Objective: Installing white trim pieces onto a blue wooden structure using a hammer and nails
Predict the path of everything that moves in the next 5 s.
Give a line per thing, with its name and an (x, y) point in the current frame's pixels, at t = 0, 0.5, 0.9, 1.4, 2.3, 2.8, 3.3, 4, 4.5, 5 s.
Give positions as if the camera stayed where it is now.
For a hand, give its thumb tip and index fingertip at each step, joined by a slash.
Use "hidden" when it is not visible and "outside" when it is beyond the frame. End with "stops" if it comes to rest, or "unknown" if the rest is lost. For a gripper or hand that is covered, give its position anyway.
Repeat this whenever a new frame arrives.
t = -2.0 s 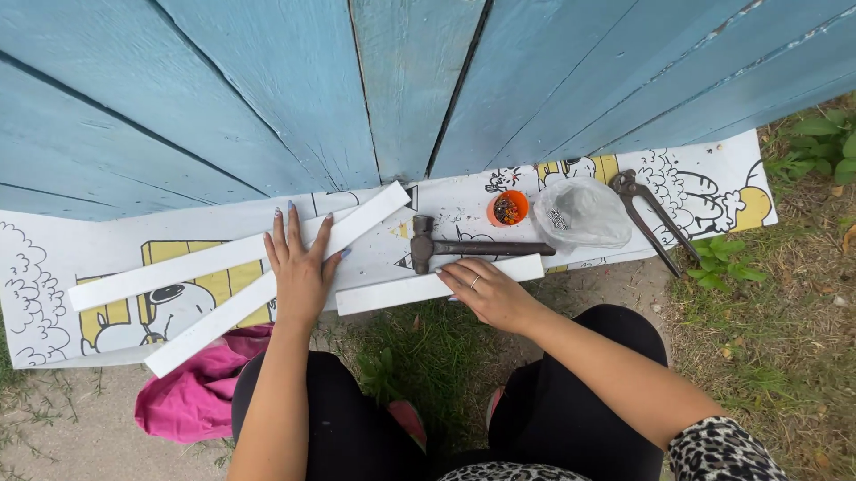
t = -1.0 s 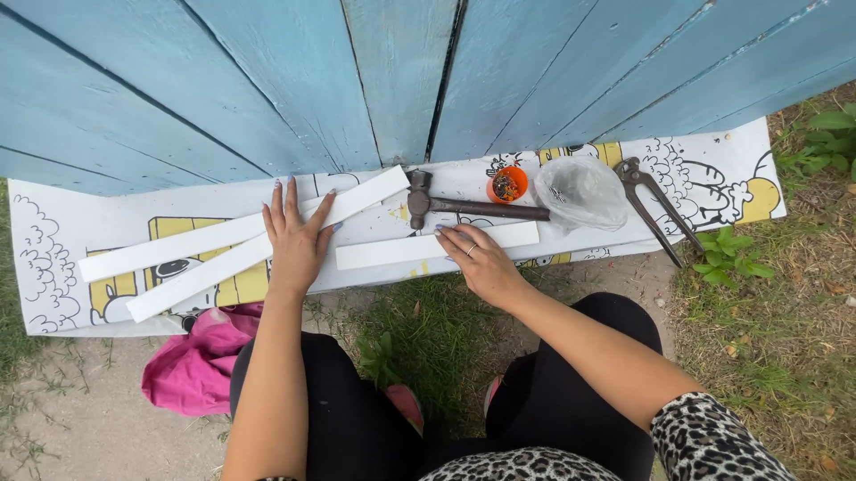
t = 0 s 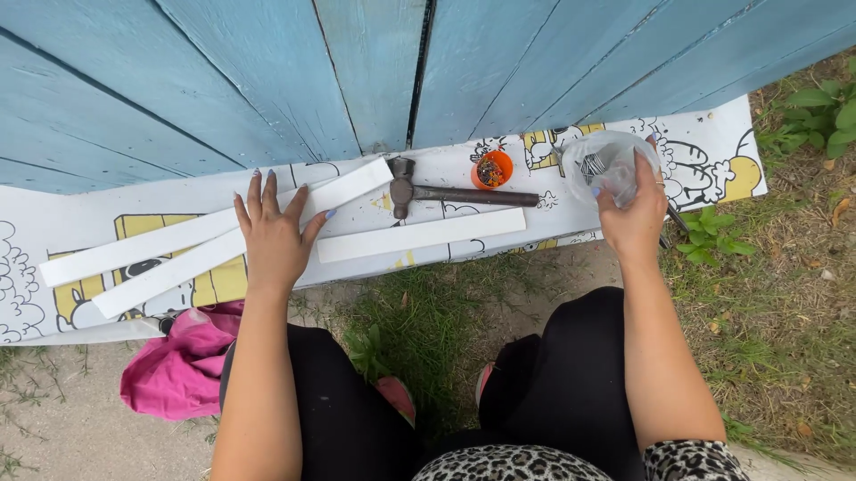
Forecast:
large translucent plastic bag: (605, 168) (582, 170) (582, 170) (582, 170) (611, 187) (738, 153) (723, 159) stops
left hand: (329, 212)/(307, 191) (351, 197)/(338, 181) (355, 199)/(345, 181) (349, 207)/(341, 189) (357, 215)/(351, 194) (357, 213)/(351, 194) (359, 232)/(351, 214) (456, 315)/(437, 253) (428, 290)/(422, 250) (372, 272)/(368, 250)
right hand: (599, 192)/(636, 146) (501, 173)/(491, 163) (489, 172)/(490, 164) (512, 161)/(513, 159) (653, 162)/(646, 146) (664, 165)/(658, 146) (585, 172)/(580, 162) (587, 172)/(587, 160) (544, 194)/(556, 184) (442, 219)/(448, 207)

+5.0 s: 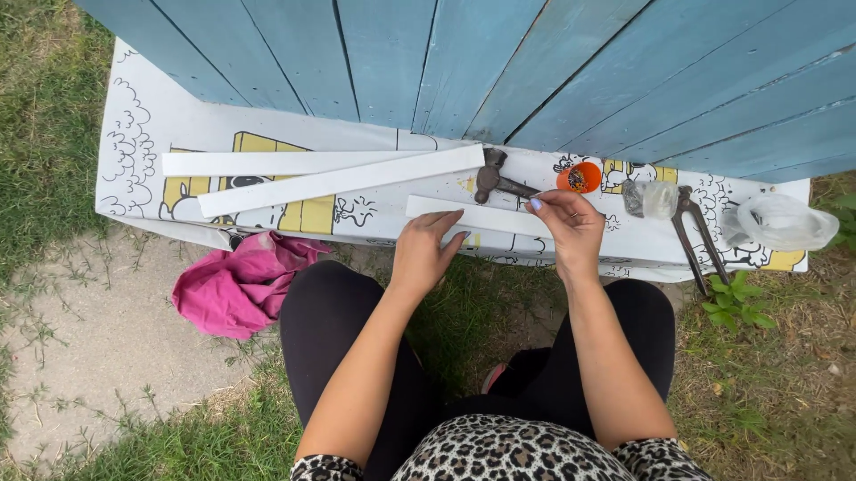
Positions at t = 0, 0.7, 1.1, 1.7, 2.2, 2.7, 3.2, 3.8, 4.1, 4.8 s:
ball-peen hammer: (519, 188) (519, 188) (519, 188) (519, 188) (519, 188) (519, 188) (519, 188) (519, 188) (526, 192) (441, 218)
left hand: (462, 233)/(463, 213) (427, 213)/(421, 193) (429, 211)/(425, 192) (433, 218)/(438, 204) (395, 199)/(399, 192) (413, 212)/(394, 201) (408, 212)/(398, 209) stops
right hand: (538, 203)/(547, 194) (680, 206)/(683, 198) (652, 199)/(661, 188) (450, 214)/(445, 167) (455, 215)/(460, 180) (501, 230)/(517, 204) (533, 244)/(551, 219) (558, 217)/(574, 198) (525, 203)/(532, 186) (441, 228)/(453, 234)

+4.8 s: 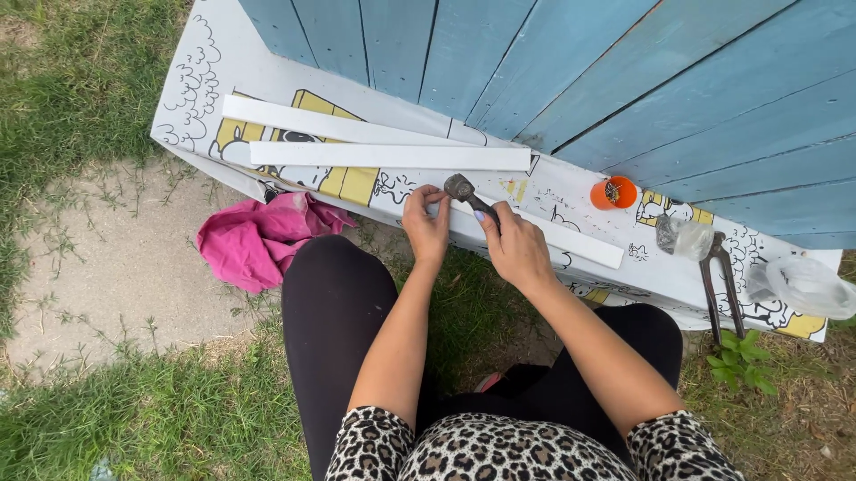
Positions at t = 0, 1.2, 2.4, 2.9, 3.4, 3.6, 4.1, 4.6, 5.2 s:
ball-peen hammer: (481, 207) (484, 207) (478, 185) (476, 195) (485, 203) (486, 208) (584, 293) (677, 283) (666, 261)
left hand: (445, 198)/(437, 192) (447, 198)/(436, 193) (494, 242)/(501, 218) (503, 249)/(500, 221) (500, 254)/(496, 224) (503, 258)/(496, 223) (523, 245)/(518, 208) (514, 211)/(531, 187) (555, 296)/(564, 287)
right hand: (482, 215)/(490, 224) (489, 210)/(493, 224) (486, 195)/(494, 208) (482, 204)/(489, 212) (483, 210)/(485, 221) (497, 217)/(493, 230) (591, 299)/(581, 309) (669, 285)/(677, 291) (660, 267)/(674, 263)

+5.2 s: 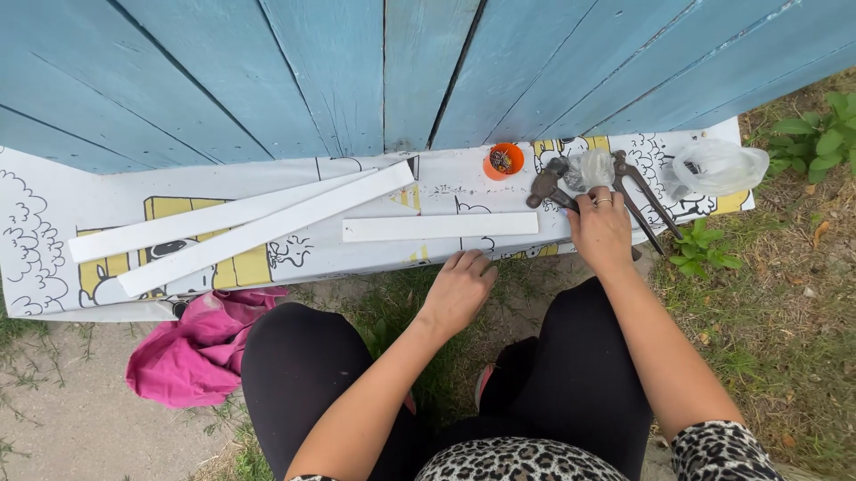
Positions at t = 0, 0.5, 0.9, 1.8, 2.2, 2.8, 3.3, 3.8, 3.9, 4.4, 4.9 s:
left hand: (486, 284)/(491, 271) (454, 253)/(455, 235) (445, 243)/(444, 226) (494, 293)/(497, 284) (467, 263)/(473, 251) (457, 239)/(461, 222) (455, 242)/(454, 219) (425, 233)/(422, 221) (424, 230)/(421, 222) (422, 225)/(421, 223) (427, 223)/(426, 222)
right hand: (570, 211)/(581, 203) (562, 168)/(559, 158) (599, 183)/(593, 174) (597, 171)/(597, 161) (617, 162)/(620, 160) (580, 175)/(580, 175) (487, 219)/(485, 218) (435, 222)/(432, 222) (430, 221)/(427, 221) (431, 221)/(429, 224) (445, 228)/(431, 223)

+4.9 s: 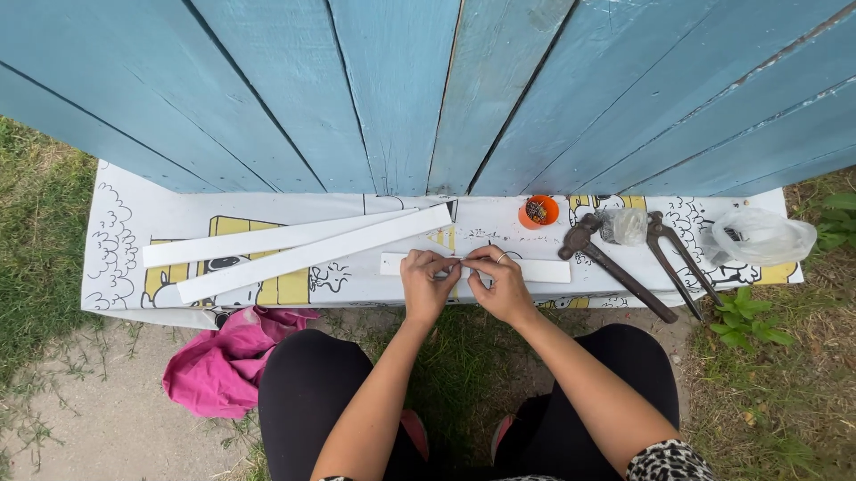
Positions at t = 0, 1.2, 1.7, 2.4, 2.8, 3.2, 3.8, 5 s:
ball-peen hammer: (609, 265) (602, 264) (597, 262) (599, 274) (599, 274) (593, 269) (602, 268) (488, 287)
right hand: (475, 273)/(462, 267) (603, 274)/(610, 260) (570, 268)/(567, 262) (460, 266)/(462, 262) (459, 266)/(462, 262) (596, 274)/(593, 274) (597, 280)/(616, 269) (492, 294)/(498, 313)

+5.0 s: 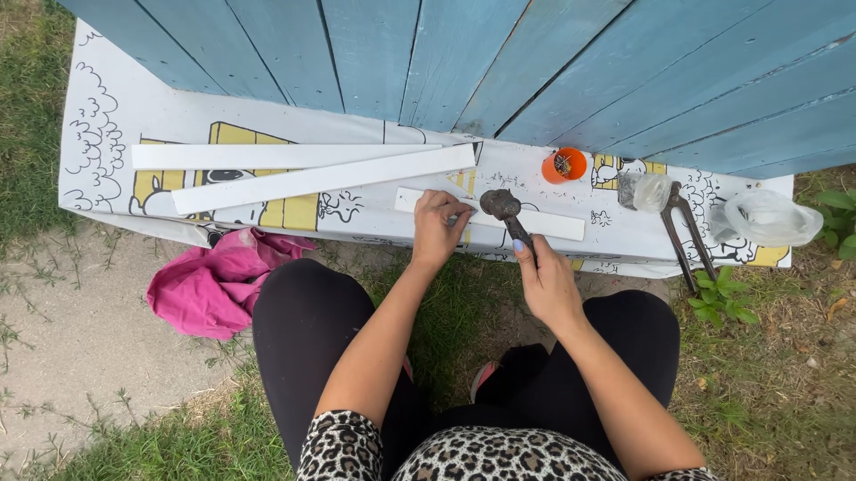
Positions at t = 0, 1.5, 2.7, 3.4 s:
ball-peen hammer: (516, 231) (504, 232) (611, 243) (631, 234)
left hand: (468, 214)/(469, 212) (436, 191)/(444, 150) (503, 292)/(519, 281) (443, 219)/(451, 193)
right hand: (520, 238)/(519, 258) (506, 242)/(505, 257) (613, 254)/(620, 242) (627, 246)/(637, 223)

